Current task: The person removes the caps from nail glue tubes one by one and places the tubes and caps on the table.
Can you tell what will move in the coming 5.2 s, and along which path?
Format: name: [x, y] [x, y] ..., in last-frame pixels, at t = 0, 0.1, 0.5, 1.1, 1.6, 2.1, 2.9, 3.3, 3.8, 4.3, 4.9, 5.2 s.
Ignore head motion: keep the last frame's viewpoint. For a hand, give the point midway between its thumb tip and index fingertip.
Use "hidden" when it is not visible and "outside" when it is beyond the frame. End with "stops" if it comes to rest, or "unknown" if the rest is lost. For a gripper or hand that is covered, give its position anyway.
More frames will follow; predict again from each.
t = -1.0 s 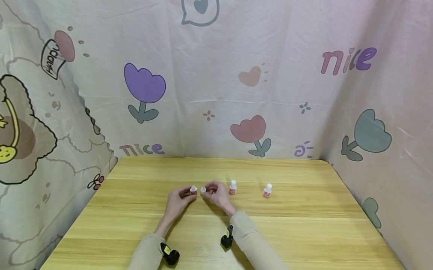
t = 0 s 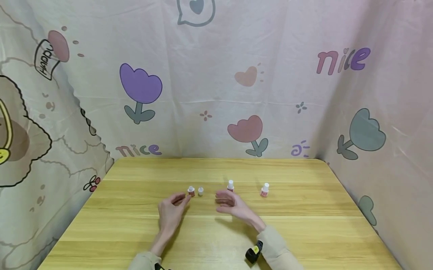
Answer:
small nail glue bottle with pink label: [231, 188] [231, 188] [231, 188] [231, 188] [231, 188] [231, 188] [230, 190] [230, 191] [229, 194] [228, 197] stops
white glue cap with brush: [231, 182] [231, 182] [231, 182] [231, 182] [231, 182] [231, 182] [230, 184] [231, 185] [230, 189] [228, 192] stops
left hand: [184, 198] [186, 200] [199, 203] [216, 200] [222, 190] [226, 188] [228, 191] [229, 192] [229, 196] [227, 201] stops
right hand: [213, 203] [216, 204] [233, 206] [246, 205] [251, 205] [251, 206] [251, 207] [250, 206] [245, 204] [240, 201] [235, 194] [233, 194]

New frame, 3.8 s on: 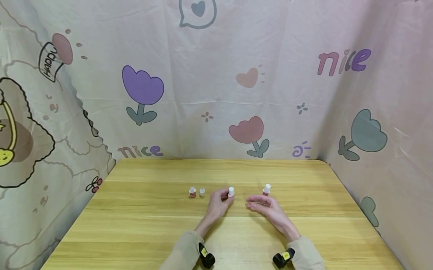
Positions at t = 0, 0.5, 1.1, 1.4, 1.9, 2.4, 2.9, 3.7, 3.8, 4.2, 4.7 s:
small nail glue bottle with pink label: [231, 195] [229, 198] [229, 199] [230, 200] [230, 200] [228, 202] [226, 202] stops
white glue cap with brush: [231, 190] [230, 193] [230, 193] [231, 194] [230, 195] [229, 196] stops
left hand: [230, 197] [228, 202] [228, 204] [229, 204] [228, 205] [227, 206] stops
right hand: [247, 205] [242, 202] [237, 195] [234, 195] [231, 195] [225, 198] [221, 200] stops

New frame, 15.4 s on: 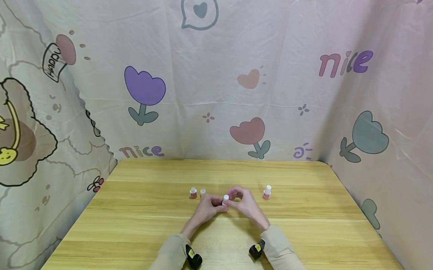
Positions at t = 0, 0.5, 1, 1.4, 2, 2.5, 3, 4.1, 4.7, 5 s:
white glue cap with brush: [226, 198] [226, 197] [226, 198] [226, 198] [226, 197] [227, 197] [227, 195] [229, 193] [231, 190] [234, 188]
right hand: [221, 201] [220, 200] [220, 202] [219, 202] [220, 202] [220, 201] [221, 199] [223, 195] [225, 192] [228, 190]

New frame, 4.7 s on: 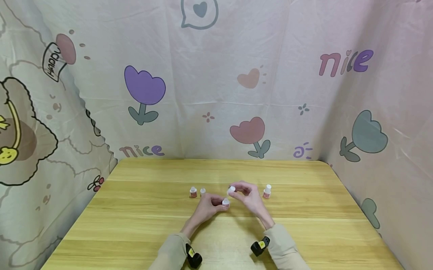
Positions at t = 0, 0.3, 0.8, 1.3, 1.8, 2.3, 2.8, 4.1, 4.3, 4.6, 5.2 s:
small nail glue bottle with pink label: [226, 204] [226, 204] [226, 204] [226, 204] [226, 203] [226, 204] [226, 204] [224, 198] [224, 197] [223, 195] [223, 193]
white glue cap with brush: [231, 190] [234, 188] [238, 184] [239, 184] [238, 186] [240, 187] [240, 187] [235, 194] stops
left hand: [224, 208] [224, 208] [224, 208] [224, 208] [224, 208] [225, 208] [224, 208] [222, 201] [221, 199] stops
right hand: [225, 191] [228, 190] [234, 186] [236, 186] [234, 188] [234, 188] [235, 190] [231, 198] stops

